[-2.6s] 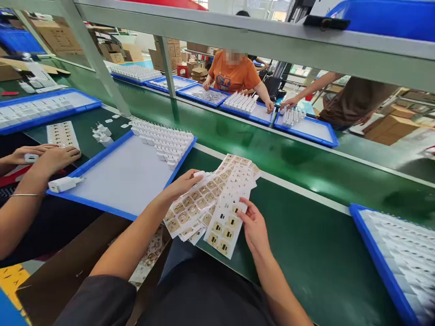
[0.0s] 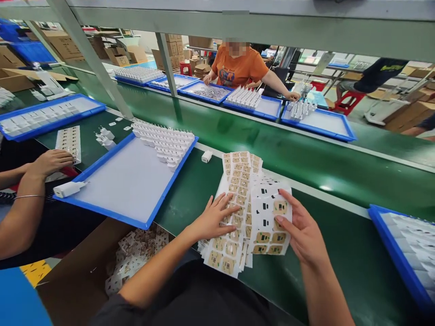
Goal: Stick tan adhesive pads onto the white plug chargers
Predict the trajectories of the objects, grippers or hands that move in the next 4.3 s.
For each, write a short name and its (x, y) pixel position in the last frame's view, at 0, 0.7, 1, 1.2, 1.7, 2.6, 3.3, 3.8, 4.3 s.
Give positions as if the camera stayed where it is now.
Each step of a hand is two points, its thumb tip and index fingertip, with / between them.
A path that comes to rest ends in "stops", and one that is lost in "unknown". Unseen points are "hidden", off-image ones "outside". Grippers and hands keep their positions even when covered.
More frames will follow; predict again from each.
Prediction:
white plug charger: hidden hidden hidden hidden hidden hidden hidden (192, 187) (221, 215)
partly used adhesive pad sheet: (271, 216) (237, 223) (239, 219) (239, 217) (237, 218) (234, 224) (240, 205) (240, 204) (243, 198)
tan adhesive pad: hidden hidden hidden hidden hidden hidden (235, 220) (232, 223) (225, 229)
left hand: (236, 230)/(240, 209) (238, 219)/(238, 213) (240, 221)/(241, 217) (241, 222)/(241, 221) (240, 220)/(238, 223) (235, 222)/(235, 221) (181, 170)/(176, 157) (188, 186)/(185, 180) (212, 214)/(214, 209)
right hand: (276, 214)/(276, 192) (249, 215)/(250, 199) (248, 217)/(243, 211) (244, 219)/(241, 213) (246, 219)/(243, 220) (251, 223)/(245, 219) (243, 220)/(239, 217) (240, 222)/(236, 220) (229, 222)/(226, 224)

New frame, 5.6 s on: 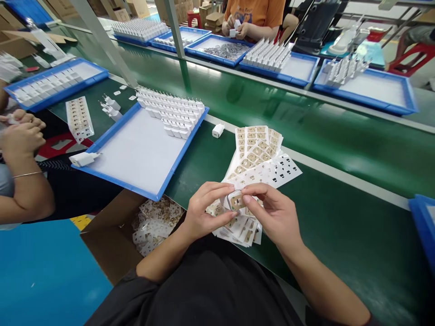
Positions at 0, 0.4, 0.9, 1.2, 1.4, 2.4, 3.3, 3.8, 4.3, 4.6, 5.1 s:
white plug charger: (233, 200) (232, 200) (232, 201) (234, 198) (238, 200) (236, 203) (229, 134) (223, 134) stops
white plug charger: hidden hidden hidden hidden hidden hidden hidden hidden hidden (184, 131) (184, 174)
tan adhesive pad: (237, 202) (234, 203) (233, 203) (235, 200) (240, 201) (236, 206) (247, 179) (243, 177) hidden hidden hidden
left hand: (235, 212)/(236, 190) (236, 211)/(236, 190) (237, 211)/(236, 192) (235, 210)/(231, 193) (238, 208)/(235, 196) (238, 218)/(235, 197) (228, 141)/(228, 132) (241, 179)/(239, 172) (161, 214)/(163, 214) (139, 208)/(142, 207) (181, 200)/(204, 189)
right hand: (245, 198)/(242, 196) (242, 198)/(241, 196) (240, 197)/(239, 195) (236, 202)/(236, 185) (235, 202)/(233, 193) (242, 198)/(237, 197) (249, 177)/(249, 179) (246, 179)/(247, 177) (195, 143)/(191, 135) (182, 130)/(179, 125) (197, 180)/(193, 176)

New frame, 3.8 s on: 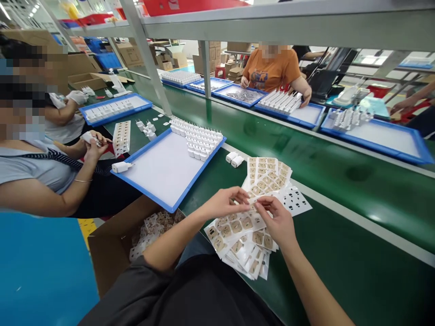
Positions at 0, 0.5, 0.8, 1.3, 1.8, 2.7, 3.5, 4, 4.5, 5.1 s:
white plug charger: hidden hidden (203, 155) (203, 190) (226, 218) (227, 219) (240, 216) (242, 220) stops
tan adhesive pad: hidden hidden hidden hidden hidden (259, 209) (240, 230) (246, 222) stops
left hand: (251, 203)/(249, 197) (171, 227)/(172, 228) (149, 219)/(151, 219) (197, 214)/(216, 207) (228, 217)/(230, 217) (232, 221)/(232, 218) (241, 228)/(244, 205) (242, 231)/(240, 215) stops
right hand: (255, 204)/(255, 202) (212, 166)/(210, 159) (202, 153)/(200, 149) (213, 197)/(211, 193) (254, 220)/(244, 214) (258, 210)/(256, 212) (245, 224)/(245, 225) (252, 216)/(253, 217) (252, 216)/(253, 217) (249, 217)/(251, 216)

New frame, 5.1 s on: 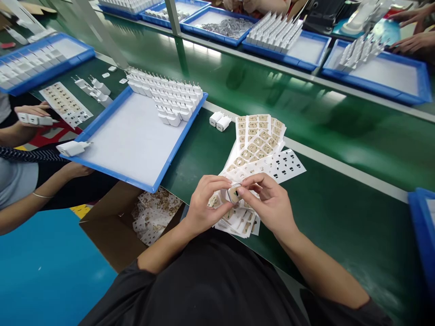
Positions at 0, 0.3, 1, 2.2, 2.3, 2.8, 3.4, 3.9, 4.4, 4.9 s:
white plug charger: (231, 194) (234, 194) (235, 192) (235, 199) (234, 199) (234, 202) (234, 194) (234, 202) (236, 206) (229, 200)
tan adhesive pad: (234, 195) (234, 197) (233, 194) (236, 209) (236, 210) (236, 205) (241, 201) (242, 209) (245, 212) (241, 206)
left hand: (234, 200)/(232, 187) (234, 201)/(232, 190) (233, 200)/(225, 192) (239, 215)/(231, 193) (237, 212)/(229, 193) (235, 209)/(236, 198) (233, 203)/(238, 203) (233, 211)/(238, 213) (232, 210)/(243, 216) (223, 208)/(230, 208)
right hand: (240, 189)/(243, 187) (241, 188)/(243, 184) (234, 199)/(234, 185) (248, 216)/(245, 219) (249, 219)/(245, 218) (242, 202)/(238, 201) (244, 198)/(242, 203) (246, 211)/(242, 212) (249, 215)/(247, 218) (251, 199)/(250, 206)

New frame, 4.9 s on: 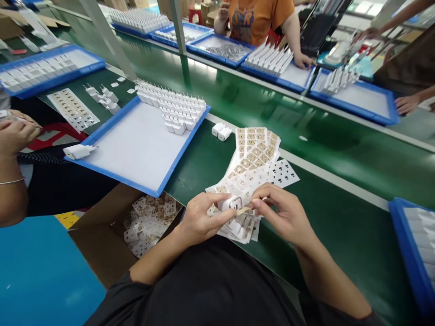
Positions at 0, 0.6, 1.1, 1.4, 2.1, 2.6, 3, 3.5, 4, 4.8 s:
white plug charger: (232, 205) (84, 200) (15, 244) (23, 239) (34, 238) (37, 236) (38, 235) (76, 216) (175, 201) (206, 191)
tan adhesive pad: (243, 210) (85, 197) (13, 241) (23, 236) (33, 235) (36, 233) (38, 232) (75, 213) (123, 206) (206, 192)
left hand: (226, 212)/(233, 212) (100, 201)/(73, 200) (33, 245)/outside (43, 240)/(9, 248) (50, 240)/(18, 245) (55, 237)/(22, 242) (54, 237)/(24, 241) (87, 222)/(65, 218) (183, 207)/(169, 196) (210, 198)/(195, 188)
right hand: (253, 203)/(252, 210) (141, 203)/(144, 205) (102, 198)/(99, 200) (97, 197)/(98, 199) (104, 202)/(109, 197) (103, 201)/(111, 196) (100, 203)/(108, 199) (82, 205)/(77, 198) (160, 198)/(172, 194) (209, 191)/(199, 179)

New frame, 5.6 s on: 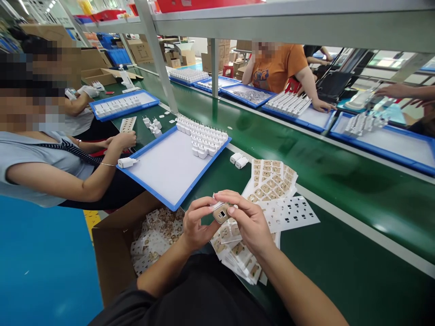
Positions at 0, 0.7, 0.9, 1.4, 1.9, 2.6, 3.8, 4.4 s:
white plug charger: (221, 212) (220, 190) (226, 180) (228, 173) stops
partly used adhesive pad sheet: (271, 217) (271, 217) (271, 217) (271, 217) (271, 217) (266, 217) (263, 220) (276, 235)
tan adhesive pad: (222, 214) (265, 183) (281, 179) (275, 171) (232, 194) hidden hidden hidden
tan adhesive pad: hidden hidden hidden hidden hidden hidden (230, 206) (244, 193)
left hand: (222, 218)/(212, 210) (221, 195)/(219, 184) (227, 185)/(225, 176) (227, 178)/(224, 163) (231, 194)/(229, 194) (175, 221)/(172, 221) (227, 198)/(222, 197) (211, 177)/(211, 168)
right hand: (227, 208)/(218, 198) (269, 184)/(269, 184) (284, 175)/(287, 174) (279, 175)/(278, 170) (237, 192)/(234, 187) (233, 206)/(232, 210) (231, 202)/(229, 205) (249, 187)/(249, 189)

